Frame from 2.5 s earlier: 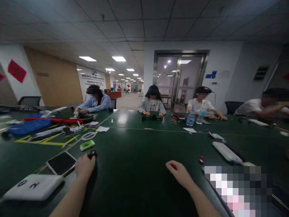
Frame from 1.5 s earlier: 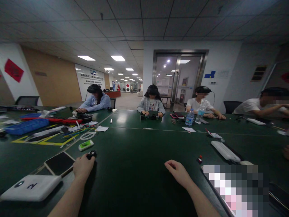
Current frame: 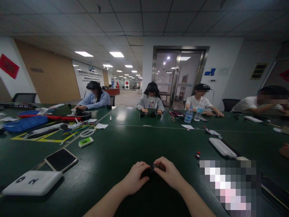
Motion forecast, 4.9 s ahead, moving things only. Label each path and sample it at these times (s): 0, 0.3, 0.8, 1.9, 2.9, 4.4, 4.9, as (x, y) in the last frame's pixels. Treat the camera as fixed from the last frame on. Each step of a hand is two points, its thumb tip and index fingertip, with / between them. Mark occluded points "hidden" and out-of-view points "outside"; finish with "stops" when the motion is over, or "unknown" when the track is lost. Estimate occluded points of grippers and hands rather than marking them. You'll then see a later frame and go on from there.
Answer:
small black device: (148, 172) (149, 172) (149, 173) (148, 172) (148, 172) (95, 151) (95, 151)
tiny dark memory card: (154, 166) (169, 152) (169, 152) (164, 155) hidden hidden hidden
left hand: (147, 179)/(152, 169) (147, 179)/(151, 167) (147, 179)/(151, 166) (146, 178)/(150, 166) (145, 178)/(149, 168) (95, 151)/(94, 148) unknown
right hand: (155, 170)/(153, 167) (169, 154)/(168, 152) (170, 154)/(169, 151) (165, 158)/(164, 155) (152, 177)/(150, 173) (164, 163)/(161, 162) (163, 163)/(160, 162)

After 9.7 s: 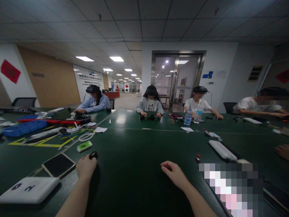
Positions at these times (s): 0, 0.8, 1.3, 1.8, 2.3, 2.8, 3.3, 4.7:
small black device: (97, 155) (101, 155) (147, 176) (146, 176) stops
right hand: (162, 168)/(160, 166) (162, 167)/(160, 166) (153, 186)/(150, 178) (152, 181)/(149, 178) (172, 155)/(172, 152) (176, 152)/(177, 152) (176, 153)/(177, 153) (150, 183)/(147, 179)

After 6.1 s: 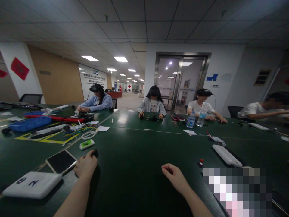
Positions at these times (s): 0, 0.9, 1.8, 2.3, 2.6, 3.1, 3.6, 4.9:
small black device: (94, 154) (94, 154) (94, 154) (95, 154) (95, 154) (96, 154) (114, 154) (148, 181)
left hand: (93, 155)/(92, 151) (94, 154)/(89, 154) (94, 156)/(89, 155) (95, 156)/(90, 154) (95, 155)/(90, 155) (97, 155)/(91, 154) (115, 157)/(113, 153) (147, 190)/(152, 182)
right hand: (163, 169)/(161, 169) (162, 170)/(160, 170) (162, 170)/(160, 170) (162, 171)/(160, 170) (162, 171)/(160, 170) (163, 171)/(160, 170) (162, 171)/(159, 170) (153, 191)/(151, 185)

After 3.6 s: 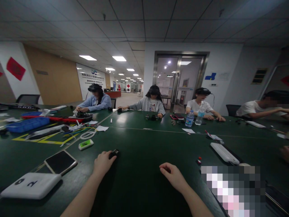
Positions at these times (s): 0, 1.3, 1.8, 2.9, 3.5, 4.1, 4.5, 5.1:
small black device: (114, 154) (147, 180) (147, 179) (146, 178) (146, 178) (145, 177) (145, 179) (145, 173)
tiny dark memory card: hidden hidden (172, 155) (166, 159) (159, 165) hidden hidden hidden
left hand: (115, 157)/(112, 153) (147, 188)/(151, 180) (146, 187)/(150, 178) (143, 186)/(150, 174) (143, 185)/(150, 176) (144, 185)/(148, 173) (145, 185)/(150, 180) (140, 179)/(148, 175)
right hand: (161, 169)/(159, 169) (153, 189)/(151, 183) (173, 156)/(172, 154) (166, 160)/(166, 158) (159, 167)/(158, 163) (151, 183)/(148, 178) (150, 184)/(148, 181) (152, 179)/(151, 172)

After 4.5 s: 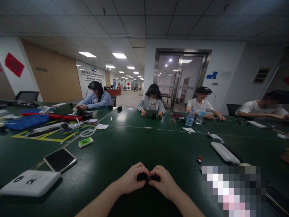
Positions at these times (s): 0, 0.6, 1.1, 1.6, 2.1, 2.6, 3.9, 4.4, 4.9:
small black device: (145, 177) (145, 171) (95, 152) stops
left hand: (145, 184)/(150, 179) (140, 178)/(148, 173) (93, 153)/(93, 149) stops
right hand: (150, 183)/(148, 179) (153, 178)/(151, 170) (180, 152)/(173, 155) (202, 168)/(179, 151) (184, 178)/(183, 188) (173, 161)/(180, 171) unknown

